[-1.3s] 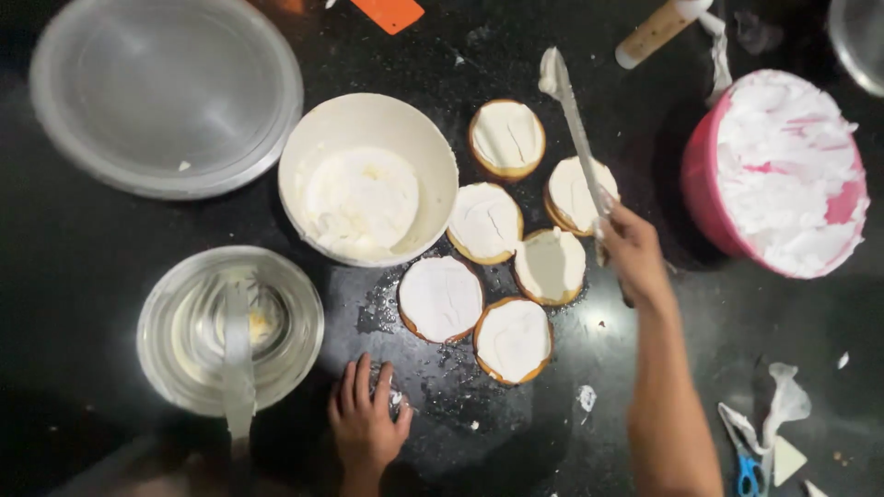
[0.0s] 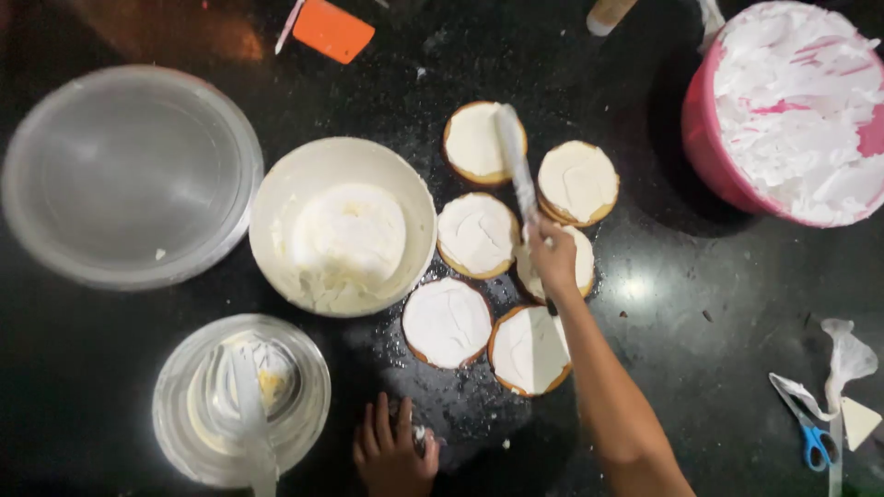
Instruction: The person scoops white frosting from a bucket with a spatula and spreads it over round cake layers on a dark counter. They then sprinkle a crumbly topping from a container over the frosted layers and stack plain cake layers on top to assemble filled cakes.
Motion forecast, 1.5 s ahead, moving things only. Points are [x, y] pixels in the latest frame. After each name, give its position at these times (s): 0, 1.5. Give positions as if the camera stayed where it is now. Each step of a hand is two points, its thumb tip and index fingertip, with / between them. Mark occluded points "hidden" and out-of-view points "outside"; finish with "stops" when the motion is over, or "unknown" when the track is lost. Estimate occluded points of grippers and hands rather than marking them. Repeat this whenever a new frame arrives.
long metal frosting spatula: [526, 204] [450, 331]
right hand: [530, 227]/[527, 217] [484, 385]/[485, 398]

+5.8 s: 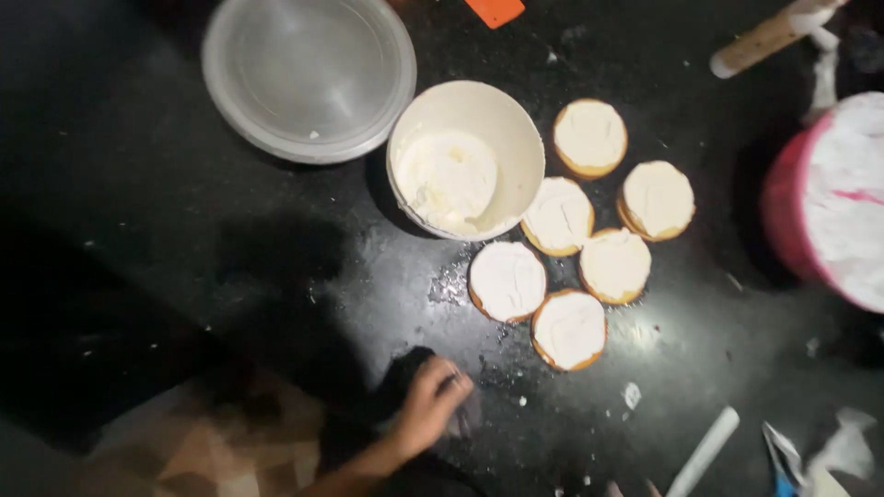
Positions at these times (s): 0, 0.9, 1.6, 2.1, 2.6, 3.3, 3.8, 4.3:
long metal frosting spatula: [695, 467] outside hidden hidden hidden hidden hidden hidden
dark grey cloth: [456, 403] [510, 397] [617, 431] [669, 332] [714, 245] [742, 380] [728, 361] [745, 340]
left hand: [467, 378]/[466, 371] [521, 391]/[527, 361] [621, 442]/[623, 415] [804, 361]/[822, 355] [791, 243]/[794, 228] [712, 395]/[736, 367] [690, 381]/[709, 350] [669, 356]/[688, 331]
right hand: [597, 491]/[590, 457] [498, 444]/[497, 418] outside outside outside outside/[531, 495] [516, 486]/[517, 482] [528, 473]/[524, 471]

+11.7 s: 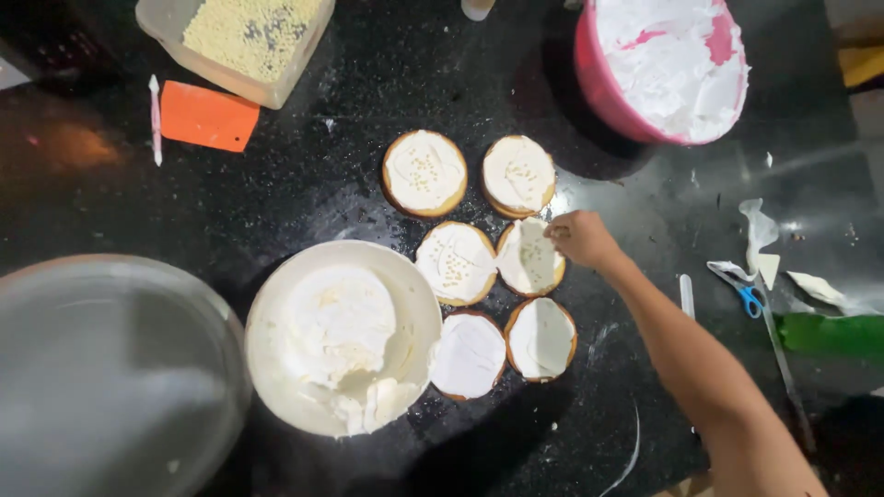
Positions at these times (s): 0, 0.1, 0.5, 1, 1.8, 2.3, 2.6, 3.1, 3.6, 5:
frosted round cake layer: [530, 255] [530, 255] [530, 255] [530, 255] [538, 271] [546, 246] [569, 316] [554, 341] [555, 335] [577, 310]
right hand: [551, 244]/[548, 238] [540, 262]/[538, 258] [524, 325]/[515, 315] [567, 329]/[565, 318] [569, 271]/[579, 243] [580, 209]/[559, 211] [599, 286]/[576, 275] [583, 324]/[573, 302] [590, 312]/[575, 298] [594, 209]/[588, 190]

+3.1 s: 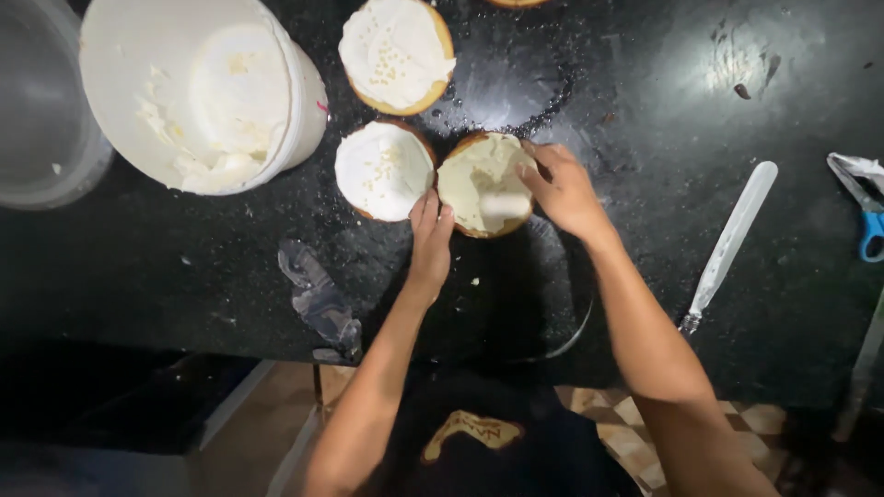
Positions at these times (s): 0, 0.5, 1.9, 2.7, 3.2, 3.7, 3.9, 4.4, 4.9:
frosted round cake layer: [486, 184] [489, 177] [507, 144] [507, 144] hidden hidden hidden hidden hidden
frosted round cake layer: outside outside outside [514, 136] [508, 161] [499, 163] [489, 156] [490, 184] hidden
plain yellow cake layer: hidden hidden hidden outside outside outside outside [465, 104] [473, 179]
left hand: [446, 213]/[434, 190] [462, 216]/[440, 194] [464, 102]/[445, 73] [439, 142]/[453, 118] [448, 161]/[450, 140] [452, 161]/[447, 139] [435, 165]/[432, 135] [424, 170]/[436, 140] [443, 180]/[442, 159]
right hand: [521, 169]/[524, 143] [539, 159]/[539, 143] [592, 10]/outside [573, 130]/[567, 97] [556, 174]/[557, 149] [560, 19]/outside outside [546, 161]/[526, 142] [524, 225]/[507, 209]

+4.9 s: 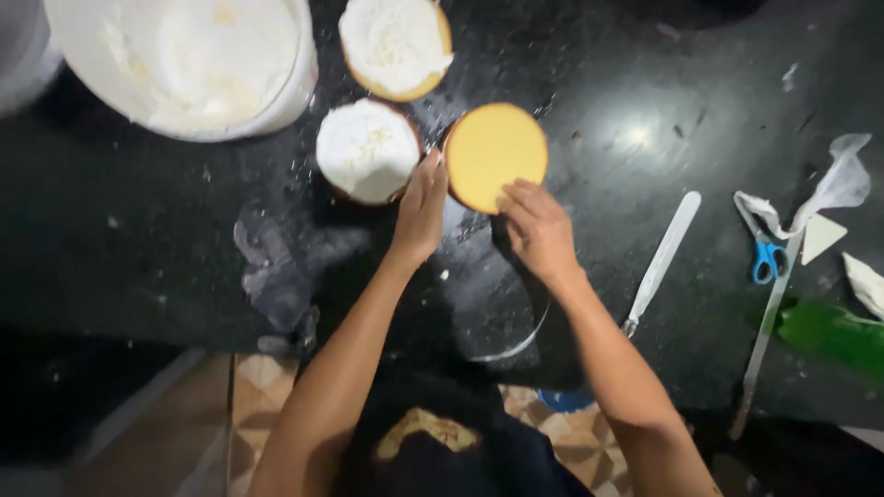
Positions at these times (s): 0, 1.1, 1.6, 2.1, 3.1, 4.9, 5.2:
frosted round cake layer: [396, 43] [406, 56] [383, 120] [365, 155] [377, 185] hidden hidden
frosted round cake layer: hidden hidden hidden hidden outside [366, 139] [366, 205]
left hand: [440, 168]/[435, 151] [361, 51]/[350, 39] [304, 109]/[341, 99] [301, 153]/[322, 142] outside [324, 165]/[327, 122] [327, 169]/[333, 123]
right hand: [512, 223]/[500, 204] [455, 19]/[469, 13] [426, 77]/[419, 77] [395, 143]/[403, 114] outside unknown

